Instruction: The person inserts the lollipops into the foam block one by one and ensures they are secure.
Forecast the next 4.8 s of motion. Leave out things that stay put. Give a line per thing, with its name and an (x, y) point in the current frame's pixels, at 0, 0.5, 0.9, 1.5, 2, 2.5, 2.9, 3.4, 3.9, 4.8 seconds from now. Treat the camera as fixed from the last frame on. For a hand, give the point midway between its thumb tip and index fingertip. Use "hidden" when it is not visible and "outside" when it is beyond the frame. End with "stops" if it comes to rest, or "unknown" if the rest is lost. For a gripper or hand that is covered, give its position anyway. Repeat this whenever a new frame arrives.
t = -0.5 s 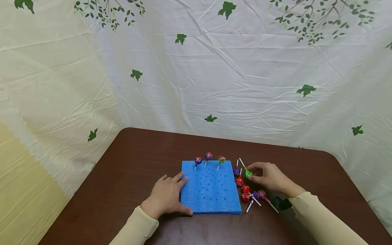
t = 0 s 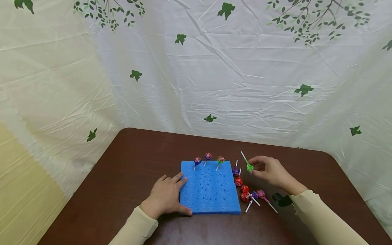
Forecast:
green lollipop: (250, 167) (250, 165) (250, 159) (245, 156) (239, 154) (232, 154) (225, 157) (217, 161) (219, 157) (212, 162)
right hand: (255, 167) (253, 164) (252, 159) (248, 156) (245, 153) (237, 153) (231, 156) (224, 159) (225, 155) (217, 160)

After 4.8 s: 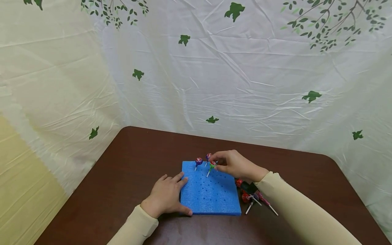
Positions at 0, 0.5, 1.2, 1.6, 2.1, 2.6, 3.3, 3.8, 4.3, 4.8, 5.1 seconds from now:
red lollipop: (239, 182) (239, 182) (239, 182) (239, 182) (239, 182) (239, 182) (240, 184) (244, 184) (245, 183) (249, 175) (247, 168)
right hand: (218, 164) (217, 164) (216, 165) (215, 167) (219, 163) (243, 167) (245, 181) (248, 182) (249, 182) (253, 175) (250, 167)

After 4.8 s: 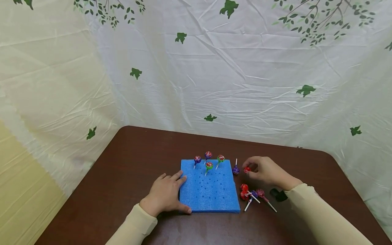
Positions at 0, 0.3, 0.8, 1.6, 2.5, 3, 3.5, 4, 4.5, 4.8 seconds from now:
red lollipop: (247, 169) (244, 162) (243, 157) (234, 158) (231, 160) stops
right hand: (250, 170) (248, 161) (245, 156) (238, 158) (235, 159) (235, 159) (234, 160) (234, 161) (240, 159) (240, 163)

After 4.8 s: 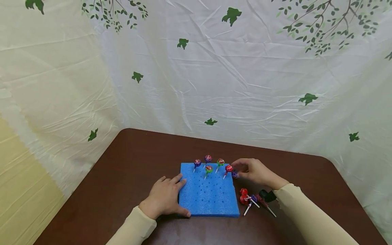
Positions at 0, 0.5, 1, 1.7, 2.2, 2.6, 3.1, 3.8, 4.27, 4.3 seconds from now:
purple lollipop: (235, 175) (237, 176) (239, 175) (246, 165) (245, 163) (241, 160) (233, 165) (223, 172) stops
right hand: (240, 169) (242, 174) (243, 176) (248, 165) (247, 163) (245, 160) (236, 165) (227, 171) stops

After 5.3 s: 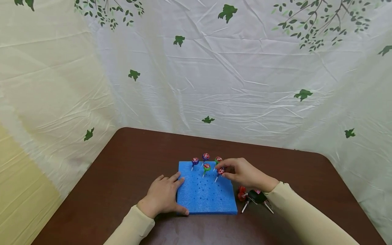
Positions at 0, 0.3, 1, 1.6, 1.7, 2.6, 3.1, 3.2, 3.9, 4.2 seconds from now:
right hand: (225, 171) (224, 173) (224, 173) (223, 173) (223, 172) (225, 172) (234, 167) (237, 167) (260, 178) (264, 185)

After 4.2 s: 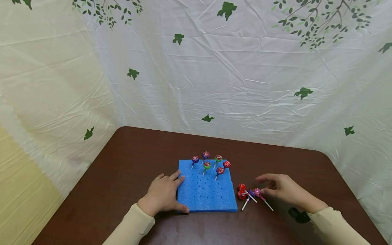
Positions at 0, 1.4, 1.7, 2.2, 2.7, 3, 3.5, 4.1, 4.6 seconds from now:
pink lollipop: (257, 192) (258, 190) (258, 182) (245, 165) (231, 167) (231, 170) (229, 173) (228, 175) (227, 178)
right hand: (263, 184) (261, 189) (262, 181) (249, 166) (236, 167) (235, 169) (234, 172) (234, 174) (232, 176)

